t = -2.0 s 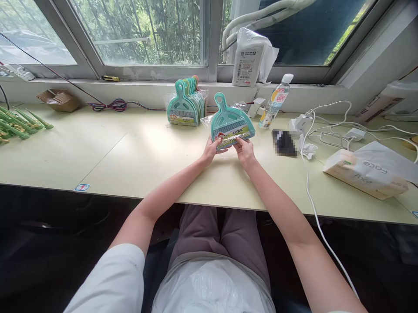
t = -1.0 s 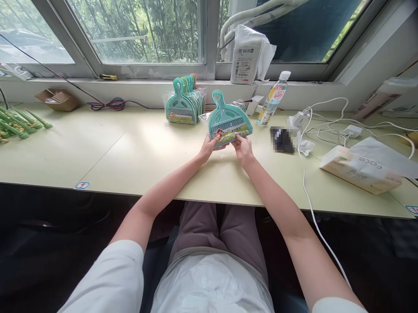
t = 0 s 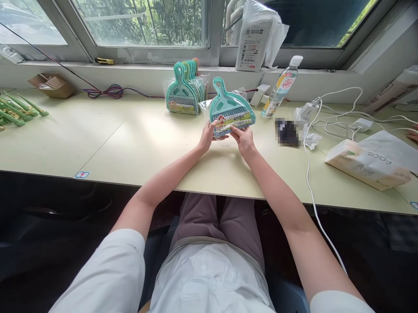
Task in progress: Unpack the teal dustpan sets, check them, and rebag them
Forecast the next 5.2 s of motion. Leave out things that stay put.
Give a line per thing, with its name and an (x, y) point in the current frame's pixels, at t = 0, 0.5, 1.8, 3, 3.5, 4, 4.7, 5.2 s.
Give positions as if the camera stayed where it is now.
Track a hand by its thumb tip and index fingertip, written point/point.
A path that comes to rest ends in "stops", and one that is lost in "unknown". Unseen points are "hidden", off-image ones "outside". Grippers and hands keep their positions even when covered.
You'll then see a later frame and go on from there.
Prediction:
bagged teal dustpan and brush set: (231, 111) (230, 109) (227, 123) (232, 115) (234, 115) (230, 112) (230, 121) (239, 117)
left hand: (219, 121)/(221, 119) (215, 118)/(218, 120) (219, 130)/(222, 129) (222, 125)/(213, 114) (225, 132)/(222, 133) (218, 126)/(217, 121) (214, 127)/(214, 124) (234, 128)/(237, 125)
right hand: (231, 127)/(237, 121) (230, 127)/(238, 121) (248, 123)/(250, 120) (249, 124)/(252, 118) (250, 123)/(253, 119) (245, 123)/(249, 117) (237, 128)/(239, 127) (244, 118)/(249, 119)

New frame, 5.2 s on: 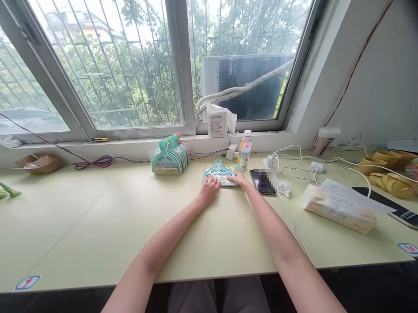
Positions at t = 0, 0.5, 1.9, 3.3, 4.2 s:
bagged teal dustpan and brush set: (220, 175) (221, 168) (223, 162) stops
black smartphone: (263, 182) (259, 179) (259, 179) (271, 222) (271, 222)
left hand: (218, 185)/(220, 182) (222, 177)/(224, 173) (212, 186)/(218, 180) (199, 187)/(204, 189) (202, 188)/(203, 190)
right hand: (225, 175)/(229, 175) (260, 178)/(257, 177) (258, 189)/(269, 174) (288, 229)/(277, 223) (296, 219)/(277, 216)

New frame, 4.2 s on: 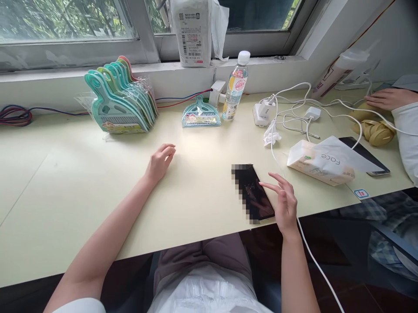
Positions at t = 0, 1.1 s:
right hand: (280, 191)/(259, 183) (269, 190)/(254, 188)

